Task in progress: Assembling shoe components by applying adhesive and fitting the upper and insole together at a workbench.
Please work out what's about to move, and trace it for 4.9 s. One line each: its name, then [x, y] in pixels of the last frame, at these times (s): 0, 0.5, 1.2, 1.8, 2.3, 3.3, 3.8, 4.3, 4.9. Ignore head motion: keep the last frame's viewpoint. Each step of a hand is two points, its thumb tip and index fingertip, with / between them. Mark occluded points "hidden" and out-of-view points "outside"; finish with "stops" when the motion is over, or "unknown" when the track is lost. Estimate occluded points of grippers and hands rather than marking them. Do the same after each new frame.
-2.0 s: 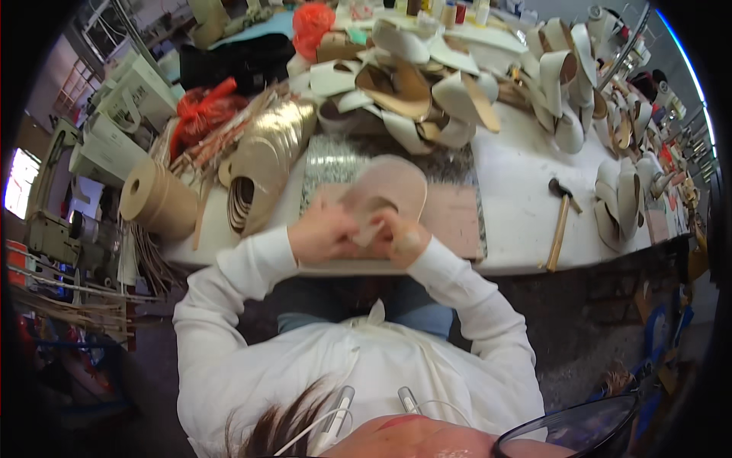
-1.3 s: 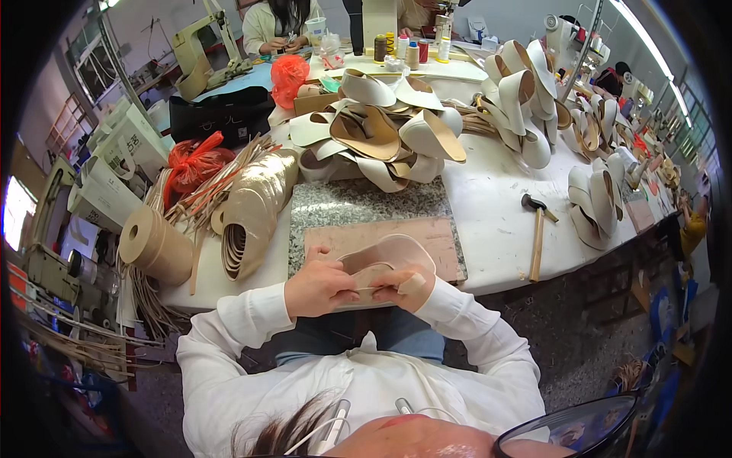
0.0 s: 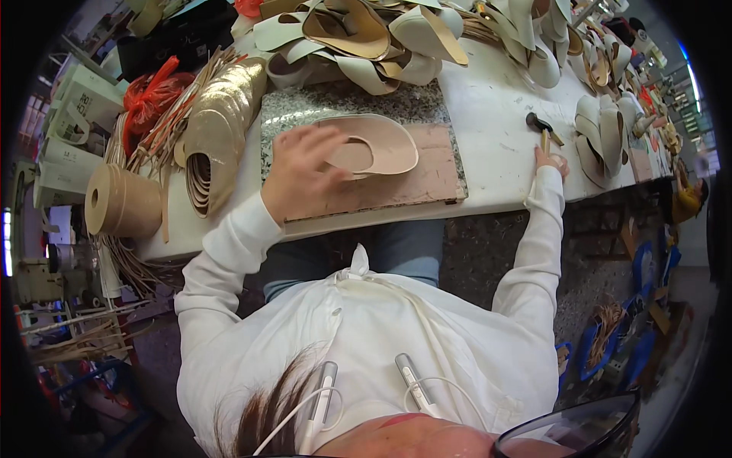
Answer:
gold shoe upper with beige lining: [366, 145] [357, 153] [358, 155] [359, 159] [311, 147] [250, 198] [186, 227] [206, 152] [208, 142]
wooden-handled hammer: [546, 142] [391, 134] [400, 154] [386, 174] [333, 169] [299, 190] [352, 176] [508, 130] [523, 146]
left hand: [344, 172]/[343, 139] [348, 123]/[348, 116] [351, 123]/[352, 117] [339, 142]/[344, 131] [284, 194]/[275, 186] [266, 218]/[264, 215] [164, 258]/[182, 234] [220, 197]/[193, 176] [220, 177]/[181, 170]
right hand: [537, 148]/[552, 155] [407, 150]/[402, 121] [415, 175]/[412, 145] [401, 188]/[391, 156] [353, 188]/[337, 161] [336, 203]/[301, 179] [367, 203]/[352, 166] [500, 138]/[510, 133] [456, 89]/[472, 75]

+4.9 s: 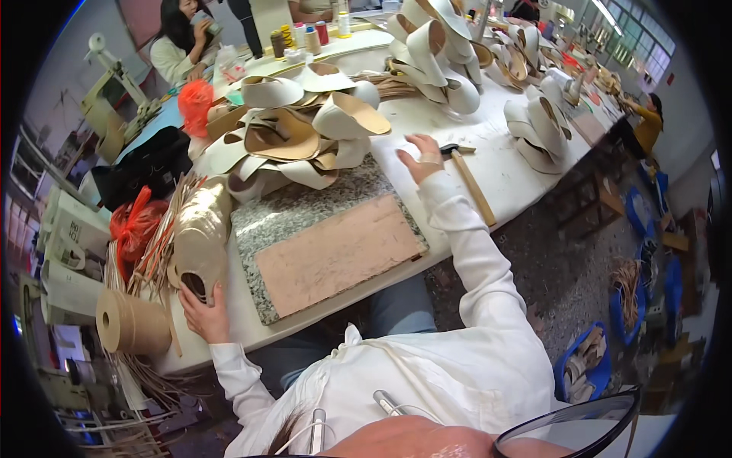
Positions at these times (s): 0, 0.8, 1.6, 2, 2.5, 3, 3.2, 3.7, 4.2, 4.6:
gold shoe upper with loose tan lining: [350, 117] [406, 200] [356, 238] [350, 225] [329, 222] [322, 250] [334, 263] [344, 219] [335, 220] [335, 218]
left hand: [215, 287]/[180, 284] [350, 196]/[338, 179] [308, 219]/[323, 220] [317, 236]/[319, 222] [298, 253]/[309, 241] [280, 262]/[290, 246] [299, 272]/[279, 244] [328, 269]/[325, 264] [327, 261]/[319, 247] [330, 262]/[320, 248]
right hand: [396, 154]/[406, 136] [368, 222]/[360, 205] [339, 240]/[328, 239] [356, 230]/[338, 224] [344, 242]/[334, 239] [333, 286]/[319, 272] [345, 295]/[331, 284] [355, 264]/[357, 260] [341, 254]/[347, 246] [344, 257]/[344, 251]

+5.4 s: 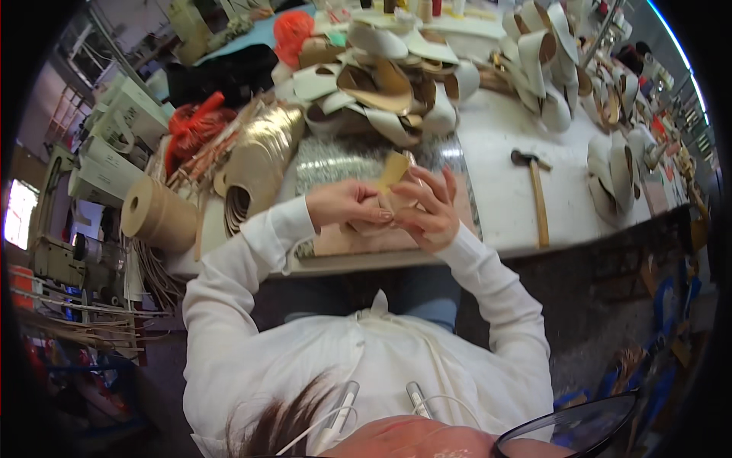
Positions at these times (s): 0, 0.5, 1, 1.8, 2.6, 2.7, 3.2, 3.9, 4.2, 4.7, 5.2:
gold shoe upper with loose tan lining: [389, 195] [372, 260] [382, 169] [378, 168] [364, 179] [366, 176] [367, 177] [361, 180] [359, 178] [355, 183] [338, 182]
left hand: [383, 213]/[383, 213] [364, 260]/[378, 258] [365, 213]/[366, 208] [367, 214]/[364, 208] [354, 209]/[346, 206] [358, 210]/[350, 207] [364, 204]/[360, 198] [347, 208]/[344, 201] [349, 212]/[347, 203] [341, 209]/[332, 198] [330, 210]/[325, 201]
right hand: [403, 224]/[399, 215] [416, 266]/[409, 264] [404, 236]/[404, 233] [398, 231]/[396, 227] [388, 230]/[376, 213] [389, 230]/[378, 215] [391, 228]/[380, 216] [387, 226]/[371, 215] [381, 226]/[368, 215] [381, 227]/[361, 210] [371, 227]/[357, 215]

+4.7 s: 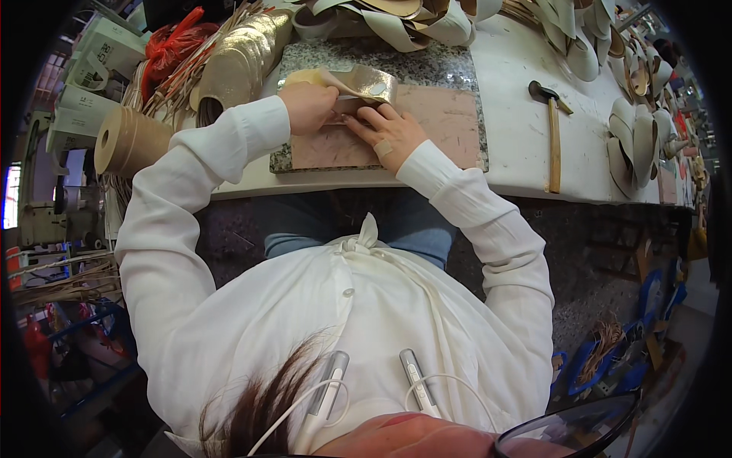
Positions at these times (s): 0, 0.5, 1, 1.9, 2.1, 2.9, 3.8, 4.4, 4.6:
gold shoe upper with loose tan lining: [349, 88] [329, 86] [316, 94] [332, 75] [357, 63] [366, 126] [360, 139] stops
left hand: [331, 117]/[322, 104] [318, 118]/[313, 108] [307, 129]/[304, 125] [328, 110]/[334, 92] [269, 67]/[264, 47] [347, 132]/[335, 129] [353, 118]/[348, 108] [372, 129]/[363, 120] [375, 124]/[360, 118]
right hand: [375, 140]/[354, 119] [364, 139]/[348, 124] [351, 145]/[351, 141] [367, 111]/[358, 107] [394, 107]/[382, 101] [368, 150]/[361, 134] [381, 130]/[385, 117] [389, 141]/[401, 131] [393, 135]/[403, 125]

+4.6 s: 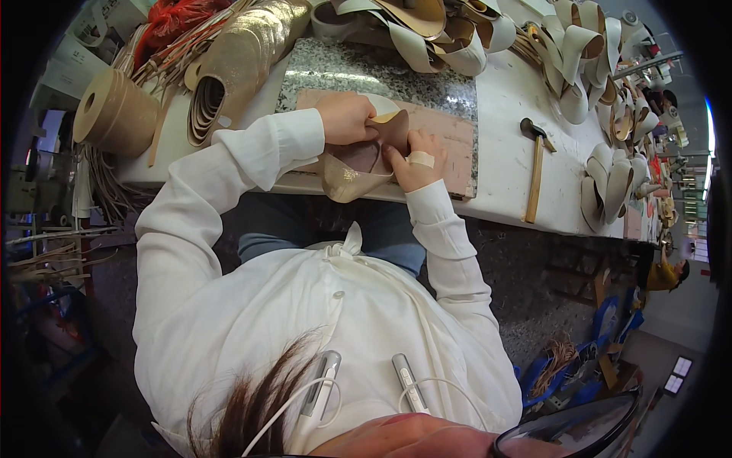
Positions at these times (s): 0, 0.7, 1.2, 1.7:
gold shoe upper with loose tan lining: [360, 151] [362, 151] [354, 147] [345, 146]
left hand: [375, 137]/[360, 128] [358, 126]/[359, 118] [344, 129]/[338, 122] [340, 132]/[329, 118]
right hand: [389, 150]/[400, 141] [391, 175]/[384, 146] [372, 153]/[362, 137] [366, 142]/[358, 131]

